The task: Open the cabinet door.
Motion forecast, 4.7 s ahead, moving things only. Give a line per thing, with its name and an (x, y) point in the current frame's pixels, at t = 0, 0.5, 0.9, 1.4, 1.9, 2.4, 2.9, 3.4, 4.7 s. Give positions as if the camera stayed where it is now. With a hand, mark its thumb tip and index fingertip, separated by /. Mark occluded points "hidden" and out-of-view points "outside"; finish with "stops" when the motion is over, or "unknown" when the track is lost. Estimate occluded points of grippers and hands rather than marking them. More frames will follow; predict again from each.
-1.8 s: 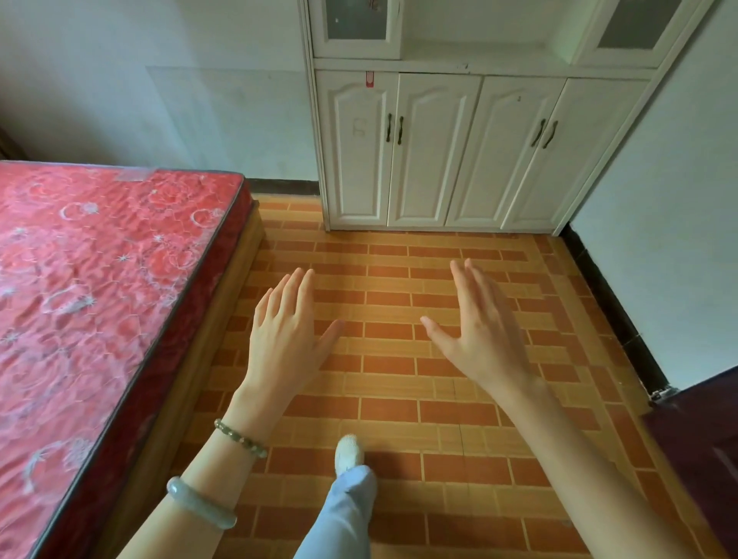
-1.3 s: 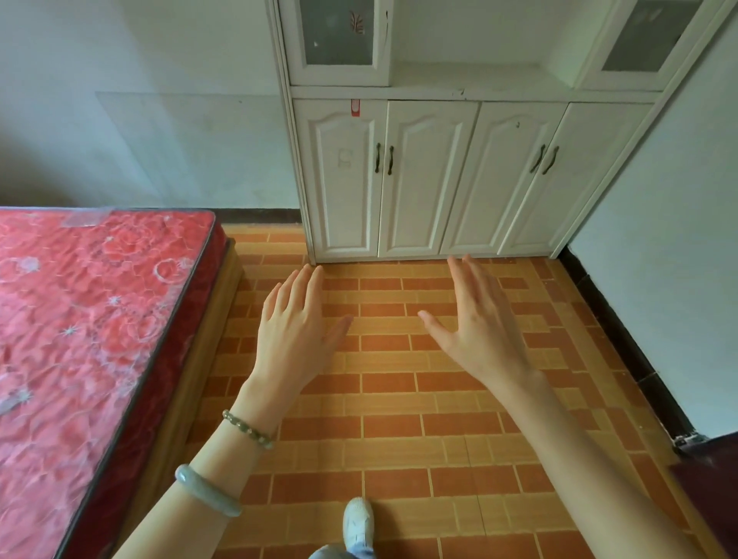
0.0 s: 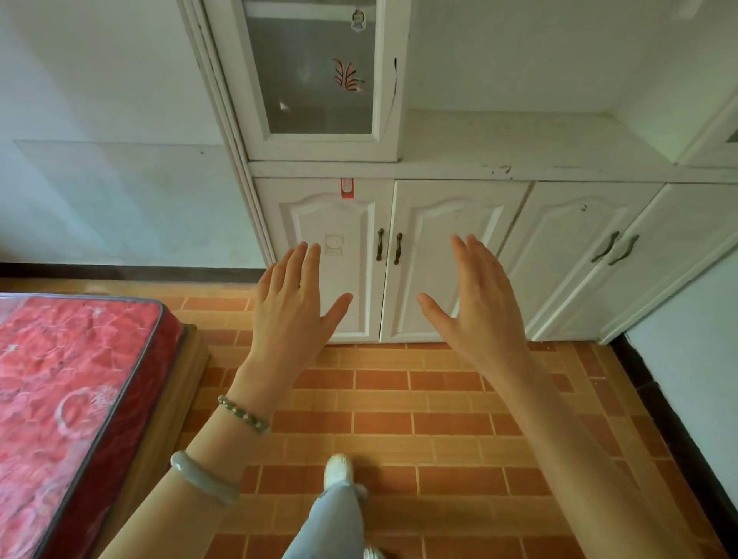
white glass-paned cabinet door with stickers: (311, 75) (311, 75) (311, 75) (311, 75) (311, 75) (311, 75) outside outside outside
left hand: (348, 293)/(312, 249) (354, 175)/(331, 143) (360, 141)/(340, 118) (370, 72)/(348, 44) outside outside outside outside outside
right hand: (418, 292)/(455, 233) (396, 176)/(425, 135) (388, 145)/(414, 115) (400, 65)/(426, 31) outside outside outside outside outside

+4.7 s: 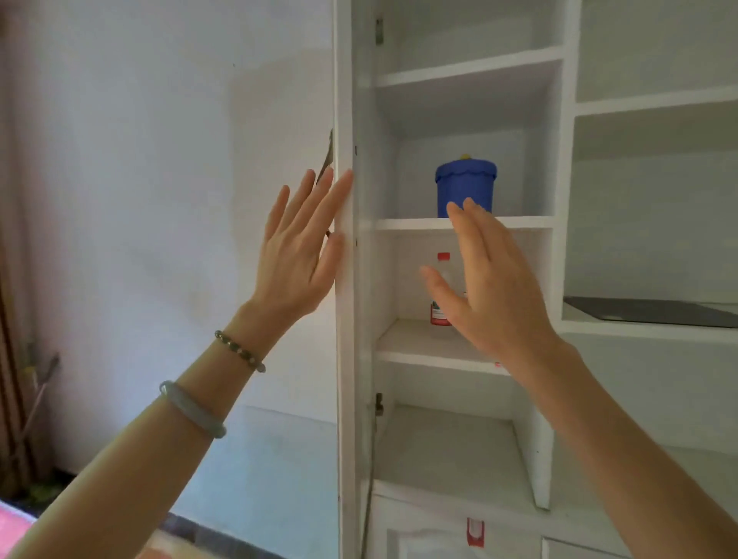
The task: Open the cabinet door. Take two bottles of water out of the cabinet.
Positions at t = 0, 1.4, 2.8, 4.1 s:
white glass-paned cabinet door with stickers: (344, 219) (271, 309) stops
red-capped water bottle with blue picture label: (442, 294) (442, 294) (444, 291) (462, 320)
red-capped water bottle with green mountain logo label: (476, 291) (476, 291) (476, 293) (506, 323)
left hand: (335, 224)/(343, 173) (471, 309)/(434, 276) (458, 303)/(436, 297) (480, 335)/(451, 328)
right hand: (428, 262)/(452, 205) (498, 315)/(517, 272) (464, 310)/(482, 301) (490, 348)/(513, 327)

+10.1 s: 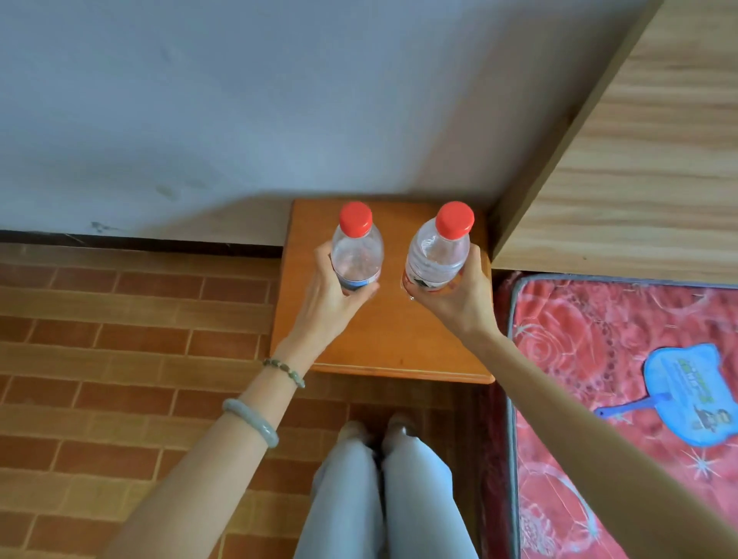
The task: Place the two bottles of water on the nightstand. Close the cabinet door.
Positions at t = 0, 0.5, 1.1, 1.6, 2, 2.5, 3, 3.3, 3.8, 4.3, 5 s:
red-capped water bottle with green mountain logo label: (437, 252) (416, 257) (412, 255) (409, 262) (409, 262) (409, 262) hidden hidden hidden hidden hidden
left hand: (376, 288)/(339, 244) (375, 284)/(347, 251) (373, 278)/(344, 244) (353, 268)/(315, 211) (248, 170)/outside unknown
right hand: (409, 286)/(444, 248) (395, 283)/(421, 254) (390, 282)/(418, 251) (409, 267)/(443, 206) (352, 101)/outside unknown

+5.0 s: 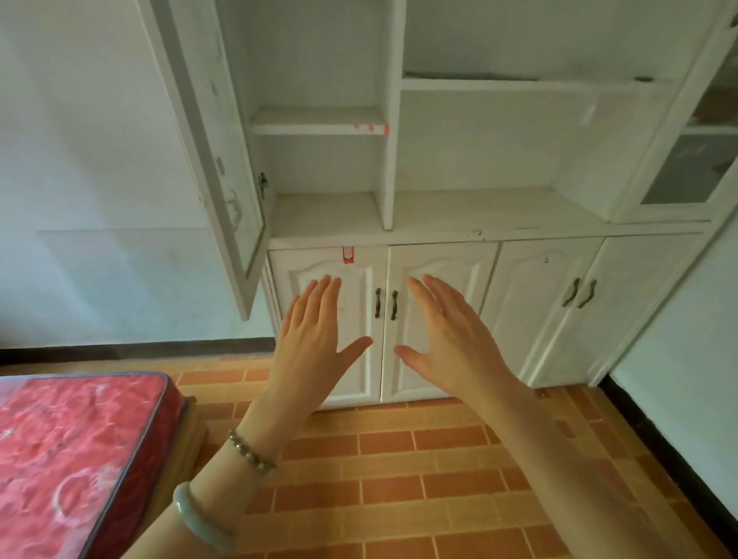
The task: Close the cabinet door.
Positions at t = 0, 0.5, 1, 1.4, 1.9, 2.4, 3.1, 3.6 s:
white glass-paned cabinet door with stickers: (213, 144) (213, 144) (213, 144) (244, 79) (286, 84) (337, 77) (345, 78) (330, 83)
left hand: (373, 335)/(337, 274) (269, 254)/(224, 211) (236, 211)/(178, 172) (252, 222)/(199, 180) (315, 224)/(274, 167) (379, 206)/(351, 157) (407, 179)/(389, 146) (404, 177)/(388, 144)
right hand: (390, 343)/(408, 268) (306, 251)/(310, 193) (262, 217)/(255, 160) (282, 216)/(278, 164) (335, 210)/(337, 160) (395, 198)/(402, 152) (410, 176)/(419, 139) (403, 174)/(413, 142)

